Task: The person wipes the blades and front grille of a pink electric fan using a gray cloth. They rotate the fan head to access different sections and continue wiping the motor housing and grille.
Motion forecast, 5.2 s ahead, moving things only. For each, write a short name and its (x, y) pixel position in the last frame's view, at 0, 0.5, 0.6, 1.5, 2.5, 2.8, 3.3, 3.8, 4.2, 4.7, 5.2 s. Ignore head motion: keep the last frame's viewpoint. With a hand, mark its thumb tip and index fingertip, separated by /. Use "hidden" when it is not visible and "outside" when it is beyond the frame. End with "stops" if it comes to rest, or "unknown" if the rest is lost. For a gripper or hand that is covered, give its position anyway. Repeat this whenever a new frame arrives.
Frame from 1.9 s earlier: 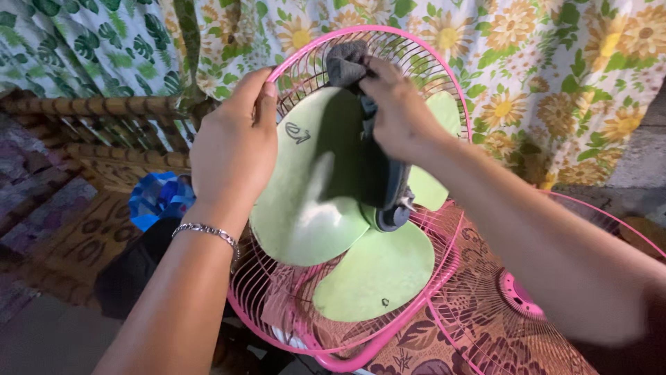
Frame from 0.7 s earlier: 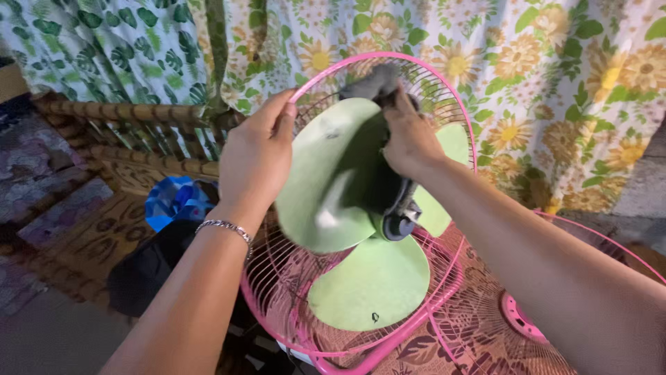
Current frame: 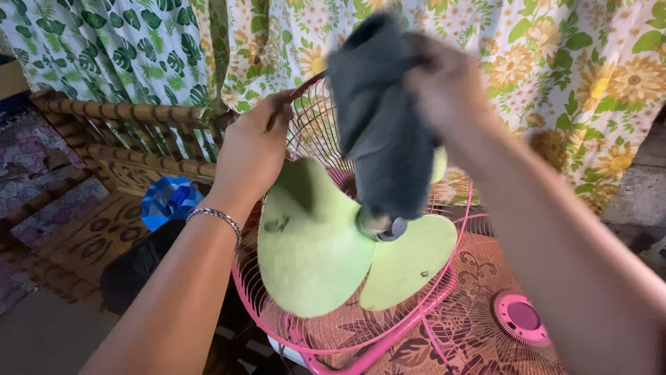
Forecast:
pink electric fan with green blades: (354, 219) (357, 216) (355, 217) (349, 222) (361, 216) (354, 215) (361, 211) (349, 213) (359, 214) (337, 227) (326, 221)
gray cloth: (383, 120) (495, 216) (487, 221) (362, 150) (419, 188) (516, 128) (481, 297) (463, 365) (328, 349) (303, 330) (321, 331)
left hand: (283, 109)/(286, 99) (360, 126)/(363, 92) (358, 130)/(351, 92) (314, 277)/(299, 263) (291, 269)/(276, 260) (278, 269)/(260, 259) (264, 254)/(249, 243) (205, 198)/(230, 199) (245, 203)/(256, 195) (258, 203)/(271, 184) (269, 192)/(278, 182)
right hand: (411, 82)/(397, 45) (527, 187)/(526, 183) (519, 184)/(514, 180) (367, 156)/(363, 118) (386, 147)/(380, 146) (524, 56)/(501, 44) (477, 262)/(480, 252) (419, 319)/(416, 308) (324, 319)/(323, 294) (312, 336)/(300, 296) (336, 352)/(311, 319)

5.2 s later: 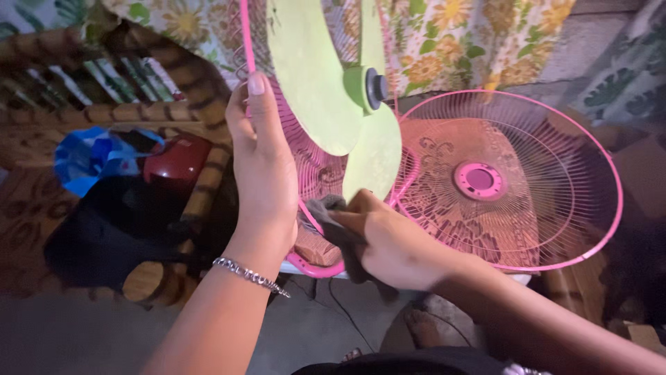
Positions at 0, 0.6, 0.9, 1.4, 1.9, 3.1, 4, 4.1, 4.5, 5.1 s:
pink electric fan with green blades: (328, 115) (345, 103) (345, 102) (345, 104) (339, 107) (340, 111) (334, 106) (333, 109) (335, 107) (322, 102)
gray cloth: (341, 234) (354, 207) (359, 202) (373, 227) (370, 242) (378, 249) (375, 247) (381, 252) (451, 170) (335, 34)
left hand: (257, 82)/(251, 84) (287, 57)/(269, 65) (293, 54)/(272, 65) (273, 61)/(265, 65) (253, 71)/(260, 69) (252, 72)/(264, 72) (248, 78)/(257, 78) (249, 76)/(250, 80) (233, 70)/(239, 72) outside
right hand: (362, 248)/(328, 226) (371, 227)/(339, 189) (369, 212)/(340, 182) (407, 249)/(360, 222) (399, 257)/(357, 229) (402, 266)/(375, 244) (384, 261)/(365, 216) (396, 268)/(375, 245) (447, 103)/(432, 111) outside

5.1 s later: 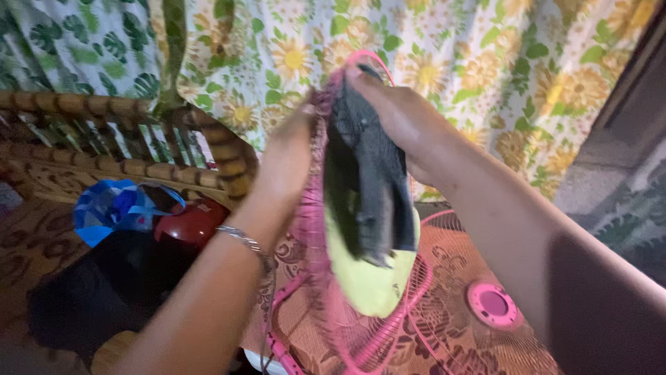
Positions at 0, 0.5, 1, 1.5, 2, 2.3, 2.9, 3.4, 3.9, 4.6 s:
pink electric fan with green blades: (349, 214) (326, 202) (307, 208) (367, 220) (377, 217) (364, 212) (358, 218) (345, 199) (324, 197) (321, 199)
gray cloth: (369, 167) (388, 150) (372, 183) (377, 220) (397, 252) (410, 242) (465, 221) (436, 204) (420, 182) (460, 151)
left hand: (301, 95)/(310, 82) (244, 129)/(246, 113) (235, 291)/(235, 288) (297, 295)/(294, 295) (301, 286)/(294, 279) (290, 298)/(282, 288) (290, 317)/(283, 313) (286, 331)/(283, 333) (291, 331)/(278, 328) (242, 137)/(214, 110)
right hand: (356, 74)/(337, 101) (339, 119)/(340, 115) (334, 163)/(358, 153) (355, 235)/(377, 226) (405, 240)/(411, 230) (424, 228)/(424, 229) (505, 193)/(488, 209) (473, 165)/(450, 189) (443, 141)/(443, 178) (471, 112)/(503, 125)

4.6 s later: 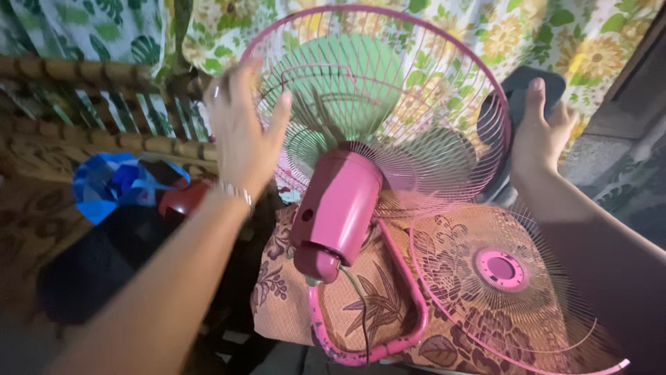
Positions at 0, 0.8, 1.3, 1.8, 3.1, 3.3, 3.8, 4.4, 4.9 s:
pink electric fan with green blades: (354, 172) (360, 172) (363, 167) (354, 178) (376, 183) (372, 183) (379, 182) (387, 186) (376, 179)
gray cloth: (515, 120) (452, 89) (468, 111) (432, 149) (432, 217) (430, 222) (474, 207) (474, 220) (486, 193)
left hand: (282, 103)/(250, 69) (326, 212)/(299, 219) (318, 190)/(297, 191) (275, 167)/(277, 180) (284, 134)/(278, 138) (287, 126)/(278, 141) (317, 145)/(279, 153) (331, 141)/(302, 144) (249, 178)/(259, 194)
right hand: (542, 75)/(566, 91) (453, 35)/(465, 79) (481, 53)/(495, 112) (438, 83)/(455, 120) (476, 155)/(437, 187) (474, 168)/(473, 213) (518, 147)/(480, 159) (525, 171)/(479, 180) (532, 147)/(496, 154)

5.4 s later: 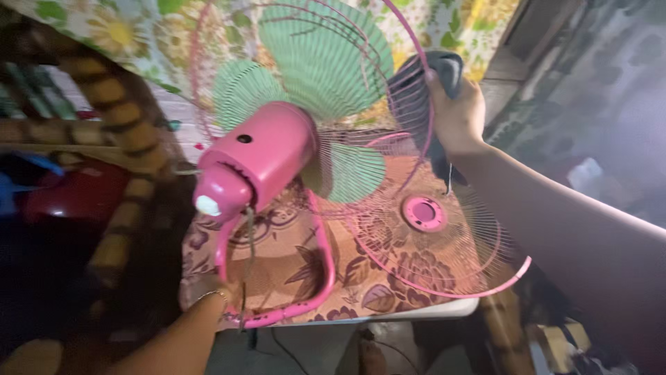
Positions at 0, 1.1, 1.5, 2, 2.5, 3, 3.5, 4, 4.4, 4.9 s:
pink electric fan with green blades: (291, 146) (304, 135) (297, 132) (308, 137) (305, 134) (304, 130) (302, 128) (297, 125) stops
gray cloth: (425, 104) (439, 89) (474, 217) (399, 104) (329, 103) (333, 75) (332, 90) (365, 153) (319, 152) (342, 140)
left hand: (241, 277)/(219, 279) (229, 275)/(221, 271) (185, 76)/(178, 62) outside outside outside outside outside stops
right hand: (430, 76)/(434, 86) (450, 51)/(451, 61) (516, 183)/(500, 190) (415, 83)/(440, 78) (340, 112)/(350, 84) (350, 95)/(344, 60) (354, 103)/(354, 81) (364, 130)/(363, 120) (324, 163)/(323, 151) (336, 126)/(326, 113)

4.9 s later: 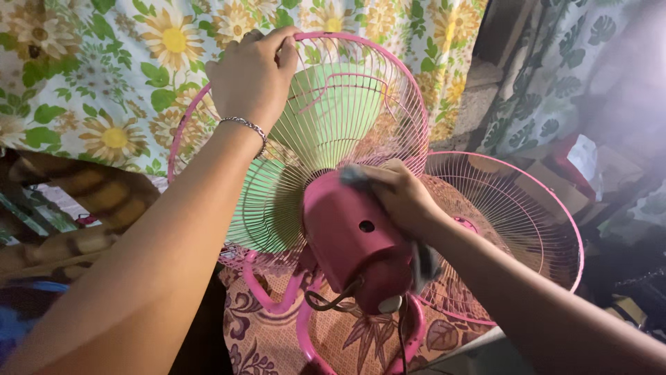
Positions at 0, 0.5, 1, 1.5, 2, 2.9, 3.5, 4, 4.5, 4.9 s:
gray cloth: (380, 198) (360, 185) (385, 208) (382, 339) (376, 221) (354, 193) (374, 205) (391, 227) (398, 306) (419, 264)
left hand: (290, 44)/(291, 32) (288, 44)/(292, 35) (284, 43)/(287, 32) (292, 50)/(293, 36) (297, 49)/(298, 44) (293, 54)/(295, 33) (347, 218)/(309, 200) (379, 231)/(327, 213) (379, 232)/(327, 215) (380, 233)/(324, 217)
right hand: (371, 185)/(357, 174) (370, 178)/(345, 171) (377, 194)/(365, 182) (380, 250)/(371, 238) (393, 230)/(370, 218) (360, 192)/(340, 185) (380, 200)/(358, 183) (382, 188)/(355, 172) (378, 225)/(359, 214) (395, 203)/(370, 189)

